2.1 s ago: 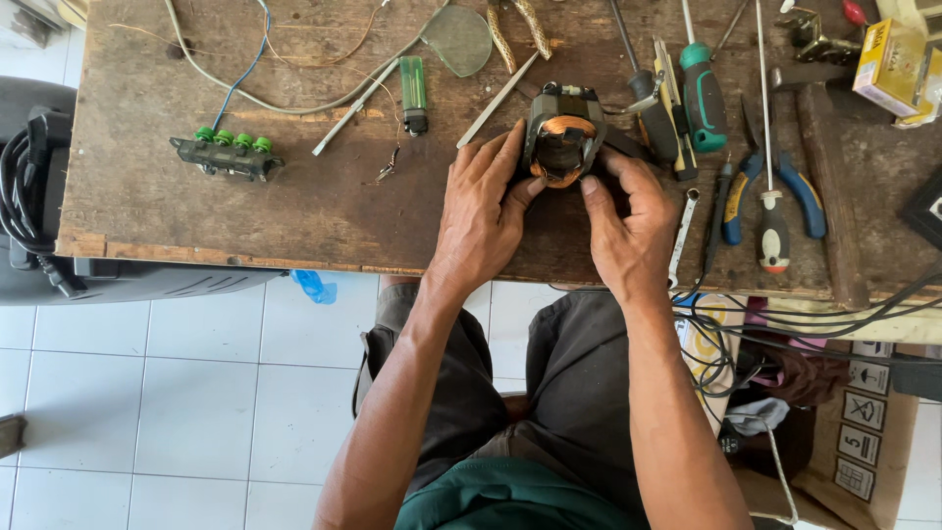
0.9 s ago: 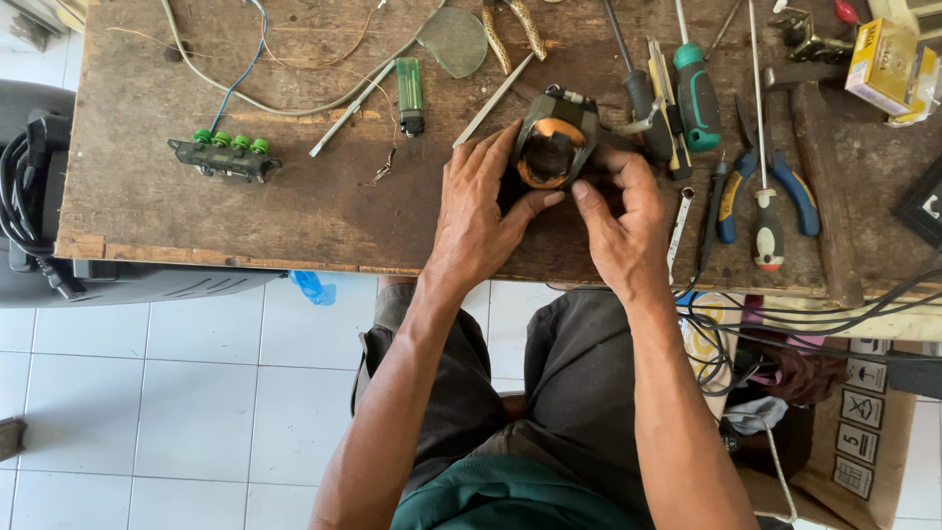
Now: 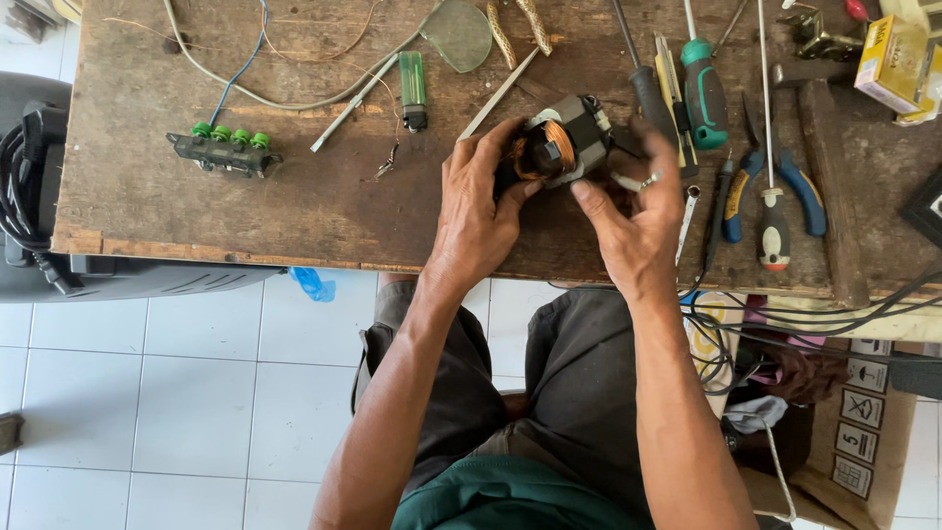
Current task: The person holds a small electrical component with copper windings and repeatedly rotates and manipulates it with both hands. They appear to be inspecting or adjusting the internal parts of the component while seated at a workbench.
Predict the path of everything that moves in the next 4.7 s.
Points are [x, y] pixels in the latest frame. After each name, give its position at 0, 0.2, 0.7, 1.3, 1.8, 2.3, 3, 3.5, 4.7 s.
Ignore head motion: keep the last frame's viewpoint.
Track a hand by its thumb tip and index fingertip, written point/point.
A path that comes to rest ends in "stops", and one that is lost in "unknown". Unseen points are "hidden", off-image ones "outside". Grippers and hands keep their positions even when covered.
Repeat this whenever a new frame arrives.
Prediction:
motor stator with copper windings: [562, 141] [567, 142] [574, 148] [533, 132] [518, 135] [529, 142] [549, 154] [556, 159] [578, 158]
left hand: [538, 188]/[517, 119] [540, 182]/[525, 118] [545, 185]/[526, 126] [546, 182]/[501, 123] [513, 156]/[497, 135] [508, 164]/[499, 124] [536, 185]/[516, 139] [550, 208]/[528, 130] [530, 183]/[534, 135]
right hand: [571, 181]/[629, 128] [566, 185]/[617, 121] [558, 186]/[611, 129] [550, 227]/[590, 148] [561, 197]/[585, 152] [553, 200]/[571, 147] [569, 194]/[590, 137] [549, 204]/[600, 138] [628, 153]/[607, 146]

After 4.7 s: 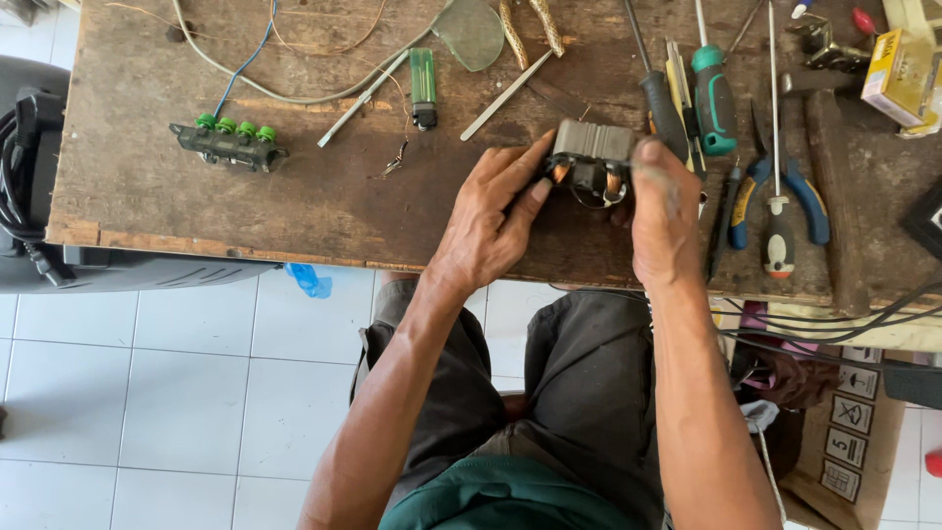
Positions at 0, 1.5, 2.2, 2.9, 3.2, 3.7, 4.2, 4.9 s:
motor stator with copper windings: [592, 160] [596, 150] [586, 155] [565, 143] [562, 144] [565, 167] [547, 148] [544, 150]
left hand: [545, 184]/[550, 136] [549, 189]/[547, 143] [564, 210]/[553, 114] [557, 181]/[525, 117] [558, 180]/[527, 117] [556, 203]/[537, 127] [533, 152]/[504, 110] [529, 154]/[509, 121]
right hand: [641, 156]/[618, 149] [596, 167]/[623, 121] [604, 174]/[632, 127] [584, 195]/[612, 160] [587, 191]/[595, 188] [596, 194]/[603, 188] [572, 201]/[585, 197] [575, 196]/[587, 193]

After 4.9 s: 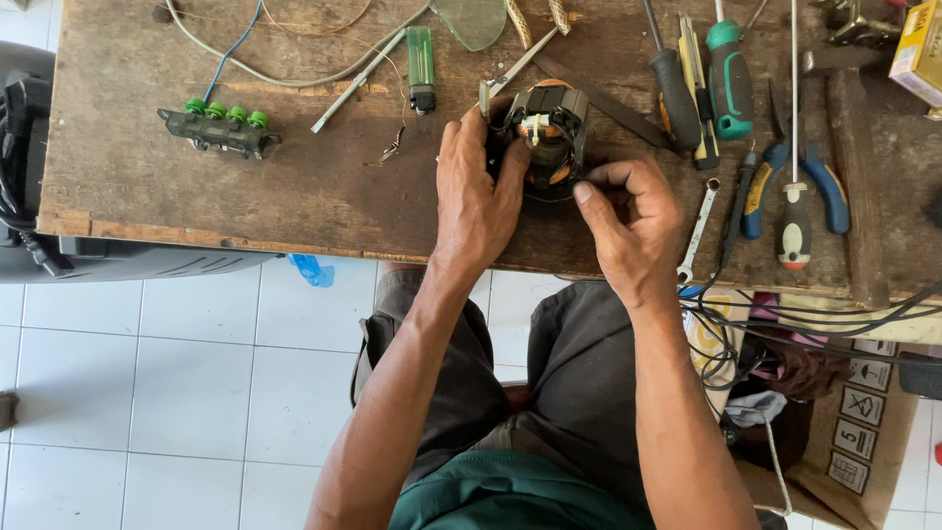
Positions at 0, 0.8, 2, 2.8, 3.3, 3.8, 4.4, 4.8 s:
motor stator with copper windings: [546, 134] [560, 129] [555, 150] [536, 172] [539, 174] [553, 188] [558, 189] [551, 194]
left hand: [530, 139]/[509, 103] [578, 173]/[524, 85] [579, 197]/[495, 124] [549, 206]/[502, 132] [548, 213]/[506, 133] [572, 230]/[535, 153] [567, 235]/[536, 150] [546, 241]/[533, 144]
right hand: [579, 183]/[591, 179] [590, 177]/[605, 127] [578, 183]/[594, 138] [585, 188]/[593, 167] [602, 172]/[597, 171] [598, 172]/[610, 135] [604, 181]/[606, 186] [598, 199]/[600, 169]

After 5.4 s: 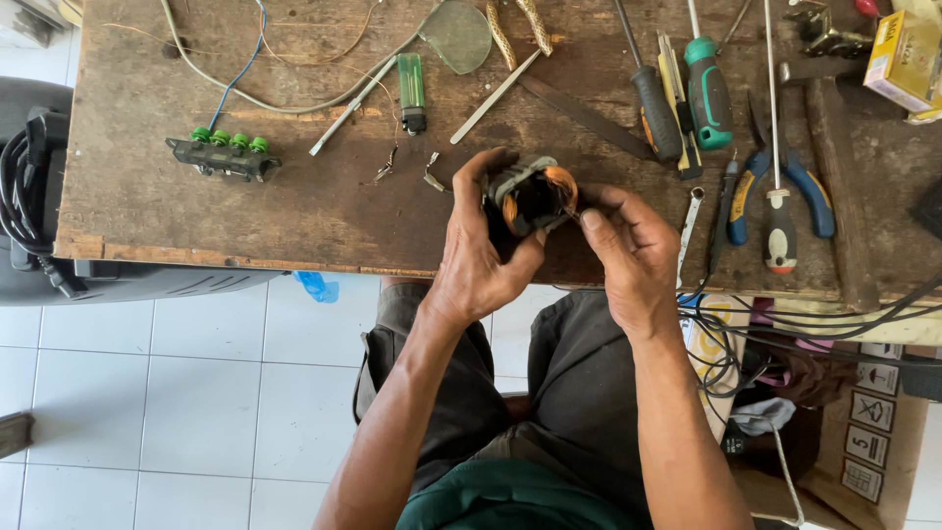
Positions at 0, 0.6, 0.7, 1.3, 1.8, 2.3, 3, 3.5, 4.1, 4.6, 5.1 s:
motor stator with copper windings: [531, 197] [527, 184] [528, 184] [524, 181] [521, 181] [522, 182] [528, 178] stops
left hand: [534, 236]/[502, 147] [553, 215]/[495, 147] [551, 216]/[493, 149] [547, 210]/[490, 147] [549, 208]/[491, 145] [550, 211]/[491, 145] [552, 216]/[490, 147] [568, 233]/[495, 149] [566, 228]/[501, 151] stops
right hand: [585, 214]/[585, 190] [578, 209]/[589, 188] [586, 202]/[591, 191] [605, 152]/[603, 149] [578, 179]/[572, 166] [566, 176]/[577, 176] [599, 193]/[609, 186] [575, 164]/[585, 162] [599, 164]/[600, 170] [583, 180]/[591, 177] [585, 189]/[589, 180]

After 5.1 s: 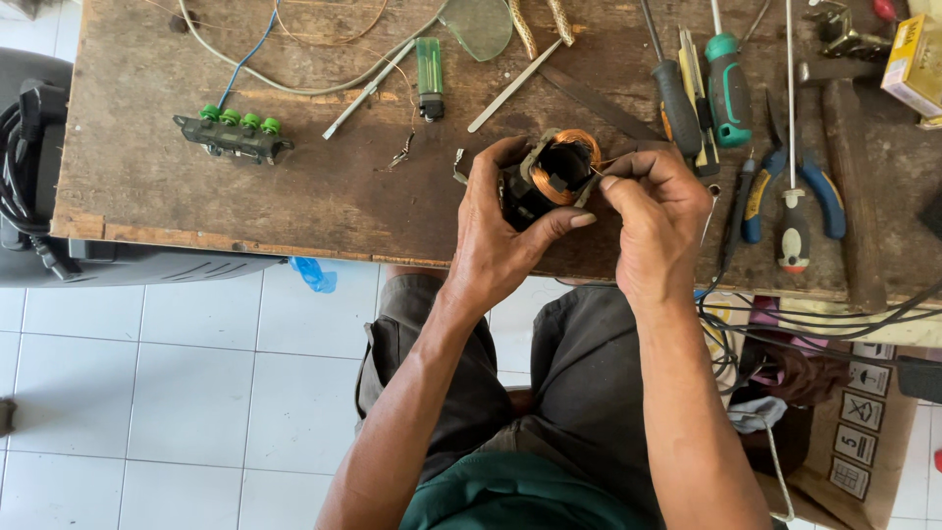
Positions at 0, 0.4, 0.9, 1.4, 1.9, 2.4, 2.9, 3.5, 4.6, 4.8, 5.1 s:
motor stator with copper windings: [553, 172] [553, 171] [557, 184] [563, 192] [564, 187] [565, 180] [566, 180] [565, 181] stops
left hand: [590, 218]/[521, 139] [586, 214]/[520, 137] [592, 238]/[524, 138] [593, 246]/[548, 141] [588, 234]/[544, 139] [592, 229]/[544, 140] [595, 229]/[543, 137] [593, 229]/[546, 139] [588, 235]/[555, 141] stops
right hand: [604, 182]/[609, 173] [612, 184]/[617, 177] [613, 178]/[627, 153] [605, 171]/[609, 174] [629, 173]/[637, 159] [603, 190]/[613, 165] [626, 190]/[625, 174] [619, 174]/[620, 160] [619, 185]/[622, 175] stops

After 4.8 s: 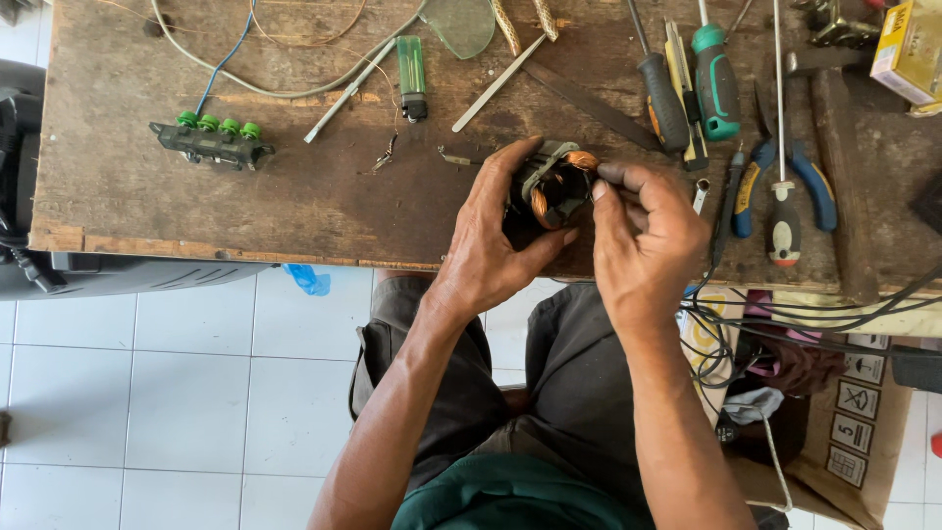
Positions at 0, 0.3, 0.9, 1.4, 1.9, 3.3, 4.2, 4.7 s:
motor stator with copper windings: [552, 185] [553, 186] [551, 185] [563, 176] [559, 179] [559, 212] [562, 208] [563, 158]
left hand: [574, 234]/[538, 140] [571, 232]/[538, 140] [567, 235]/[525, 128] [563, 232]/[537, 135] [543, 213]/[536, 136] [536, 254]/[540, 147] [550, 230]/[535, 149] [543, 162]/[537, 95]
right hand: [607, 183]/[606, 172] [606, 179]/[601, 173] [570, 195]/[586, 151] [570, 201]/[597, 145] [562, 208]/[591, 162] [574, 249]/[575, 200] [564, 248]/[597, 176] [570, 175]/[590, 136]

